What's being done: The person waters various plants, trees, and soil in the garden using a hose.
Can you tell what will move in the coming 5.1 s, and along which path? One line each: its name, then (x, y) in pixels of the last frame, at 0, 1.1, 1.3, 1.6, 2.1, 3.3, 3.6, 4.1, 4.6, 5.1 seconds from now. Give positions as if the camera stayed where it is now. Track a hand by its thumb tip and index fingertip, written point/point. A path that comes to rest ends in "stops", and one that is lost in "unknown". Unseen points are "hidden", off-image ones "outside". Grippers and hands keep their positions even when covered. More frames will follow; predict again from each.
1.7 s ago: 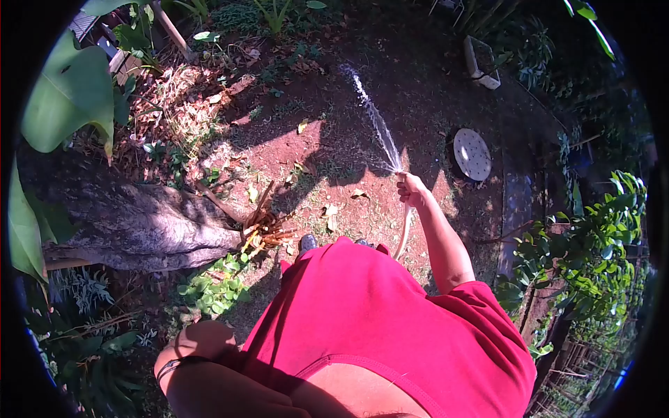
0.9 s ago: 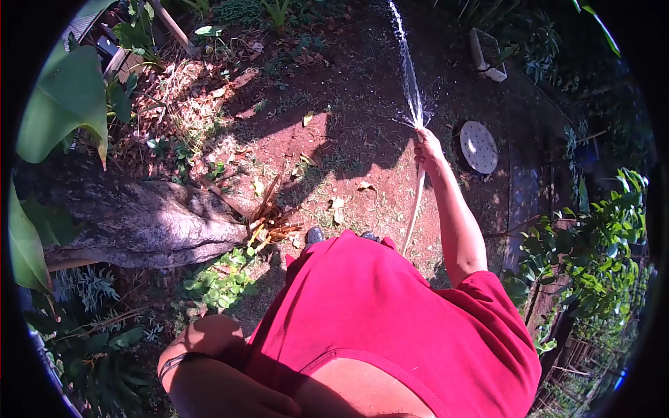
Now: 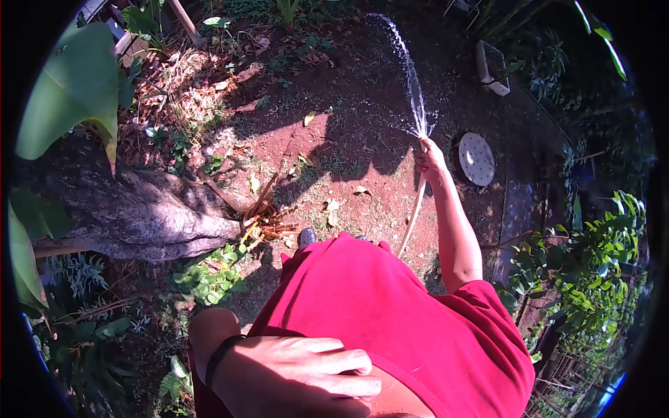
left hand: outside (313, 412)/(331, 388) (332, 329)/(335, 304) (308, 234)/(299, 233) (294, 258)/(288, 261) (291, 263)/(287, 265) stops
right hand: (424, 138)/(420, 142) (430, 131)/(426, 132) (430, 130)/(426, 131) (431, 129)/(426, 131) (431, 129)/(428, 131) (432, 127)/(429, 127) (430, 128)/(428, 130) (430, 127)/(428, 129) (428, 127)/(422, 127) (426, 125)/(421, 128)

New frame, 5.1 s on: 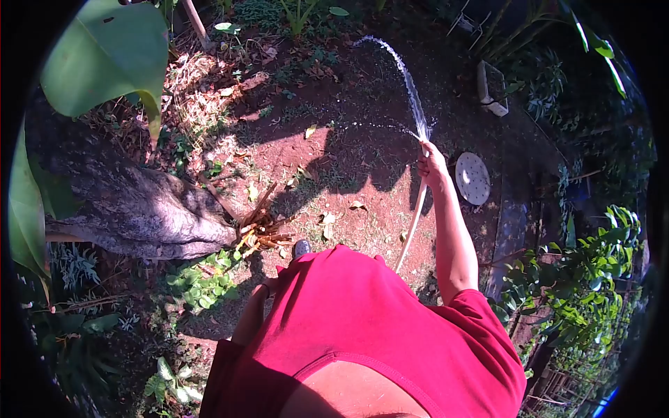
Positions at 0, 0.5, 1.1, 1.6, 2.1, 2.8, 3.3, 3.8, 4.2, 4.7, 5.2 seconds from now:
beige garden hose: (415, 219) (415, 220) (415, 220) (412, 221) (412, 220) (400, 224) (384, 229) (367, 222) stops
left hand: (287, 273)/(284, 275) (286, 273)/(284, 275) (286, 274)/(284, 275) (286, 275)/(285, 276) (286, 275)/(285, 277) (286, 280)/(285, 282) (287, 290)/(288, 292) stops
right hand: (426, 142)/(420, 144) (425, 142)/(420, 143) (424, 140)/(419, 142) (419, 138)/(414, 139) (418, 139)/(413, 140) (410, 157)/(403, 166) (379, 170)/(380, 188) (354, 166)/(359, 184) (349, 168)/(356, 185) (349, 164)/(354, 180) (354, 163)/(358, 181)

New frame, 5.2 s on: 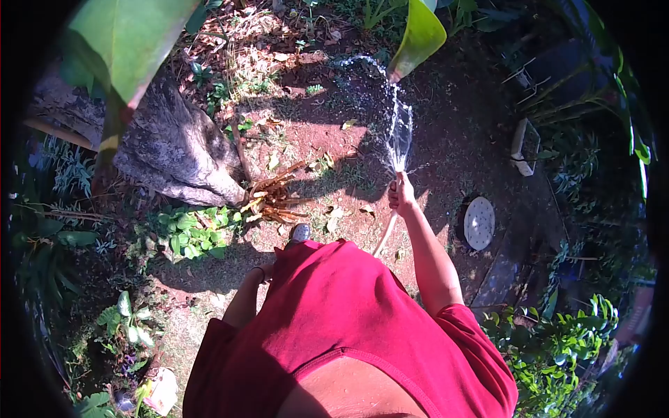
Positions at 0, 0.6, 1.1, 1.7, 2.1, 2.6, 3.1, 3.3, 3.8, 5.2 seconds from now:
beige garden hose: (390, 228) (390, 227) (390, 229) (369, 251) (371, 263) (378, 250) (421, 249) (443, 243) (455, 270) (426, 267)
left hand: (281, 272)/(280, 273) (281, 271)/(280, 272) (280, 272)/(278, 275) (280, 293)/(281, 296) (279, 277)/(274, 281) (332, 206)/(327, 205) (421, 227)/(426, 240) (431, 244)/(431, 258) (441, 270)/(437, 284) (434, 244)/(436, 254)
right hand: (400, 171)/(398, 189) (397, 168)/(396, 186) (371, 177)/(379, 195) (315, 211)/(328, 213) (329, 218)/(335, 219) (345, 213)/(353, 230) (441, 192)/(436, 203) (464, 195)/(458, 202) (457, 200)/(462, 198) (452, 218)/(448, 211)

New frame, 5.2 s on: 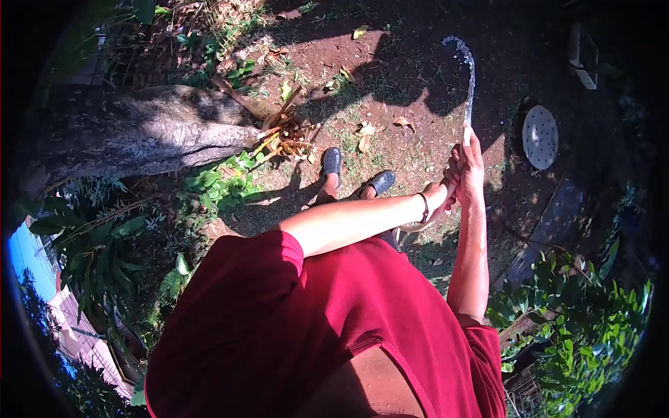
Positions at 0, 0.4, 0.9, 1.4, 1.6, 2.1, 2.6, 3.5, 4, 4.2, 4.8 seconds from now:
left hand: (452, 178)/(456, 193) (393, 193)/(394, 198) (317, 205)/(312, 210) (326, 207)/(321, 213) (318, 211)/(314, 217) (317, 219)/(313, 220) (314, 219)/(311, 220) stops
right hand: (467, 142)/(465, 130) (450, 157)/(446, 151) (449, 152)/(445, 144) (450, 150)/(446, 141) (449, 150)/(446, 144) (451, 148)/(447, 138) (449, 144)/(445, 135) (446, 131)/(439, 123) stops

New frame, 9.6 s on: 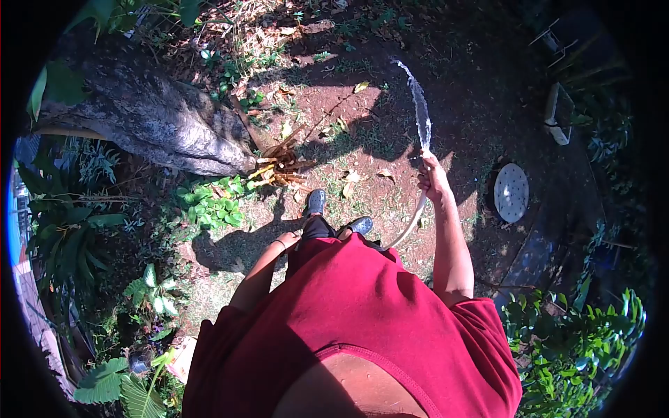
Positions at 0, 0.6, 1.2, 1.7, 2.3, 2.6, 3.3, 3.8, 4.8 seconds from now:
beige garden hose: (416, 217) (415, 216) (417, 214) (416, 225) (404, 289) (378, 312) (372, 356) (382, 360) (424, 347)
left hand: (302, 237)/(297, 239) (302, 236)/(295, 240) (302, 237)/(300, 237) (303, 234)/(296, 241) (325, 172)/(316, 172) (343, 189)/(336, 184) (356, 224)/(350, 222) (377, 255)/(369, 250) (434, 245)/(430, 237)
right hand: (427, 157)/(422, 153) (426, 156)/(423, 152) (427, 152)/(423, 148) (431, 163)/(427, 158) (453, 292)/(454, 287) (429, 324)/(431, 320) (417, 362)/(421, 359) (426, 366)/(429, 362) (456, 352)/(459, 348)

